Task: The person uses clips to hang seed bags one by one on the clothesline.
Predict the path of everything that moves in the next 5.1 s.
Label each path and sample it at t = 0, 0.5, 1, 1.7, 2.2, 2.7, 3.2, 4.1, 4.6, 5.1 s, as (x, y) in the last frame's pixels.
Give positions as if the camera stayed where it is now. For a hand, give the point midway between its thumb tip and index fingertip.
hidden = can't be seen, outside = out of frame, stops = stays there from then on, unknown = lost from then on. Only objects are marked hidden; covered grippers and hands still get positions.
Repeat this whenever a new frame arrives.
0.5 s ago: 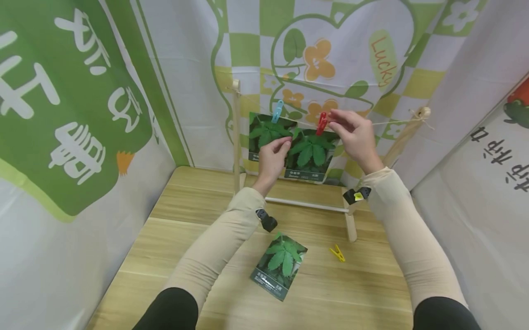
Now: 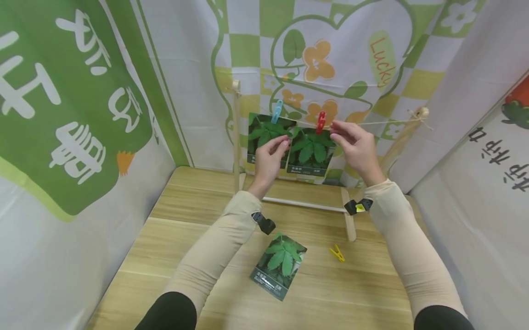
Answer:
left hand: (280, 139) (276, 149) (273, 164) (269, 189) (269, 201) (269, 209) (268, 217) (273, 236) (279, 246) (281, 250)
right hand: (323, 130) (319, 148) (319, 164) (320, 187) (321, 200) (322, 209) (323, 219) (324, 238) (323, 245) (323, 248)

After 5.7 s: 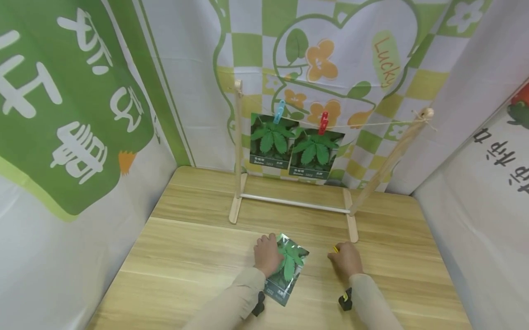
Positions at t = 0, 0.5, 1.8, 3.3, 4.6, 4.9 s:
green seed bag: (283, 270) (280, 269) (284, 266) (291, 244) (295, 224) (295, 219)
yellow clip: (336, 249) (334, 248) (332, 244) (342, 228) (349, 204) (352, 201)
left hand: (273, 245) (268, 244) (268, 244) (271, 226) (273, 209) (273, 205)
right hand: (323, 250) (321, 248) (320, 240) (328, 219) (339, 199) (341, 195)

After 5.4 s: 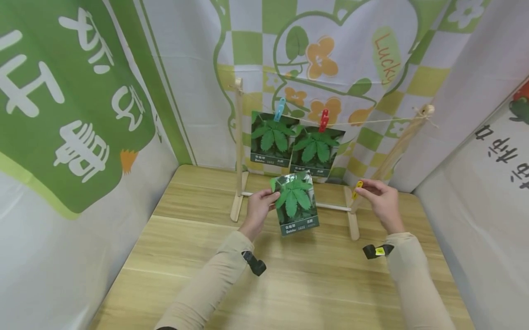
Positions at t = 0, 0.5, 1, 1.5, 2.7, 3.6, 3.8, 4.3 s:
green seed bag: (297, 203) (300, 194) (303, 187) (311, 180) (331, 170) (362, 169) (366, 165) (368, 161)
yellow clip: (357, 190) (360, 179) (363, 165) (362, 146) (374, 112) (372, 123) (374, 124) (375, 127)
left hand: (272, 191) (275, 183) (278, 175) (286, 169) (304, 159) (335, 153) (339, 150) (340, 148)
right hand: (348, 184) (352, 174) (354, 160) (355, 143) (368, 106) (365, 112) (366, 113) (365, 117)

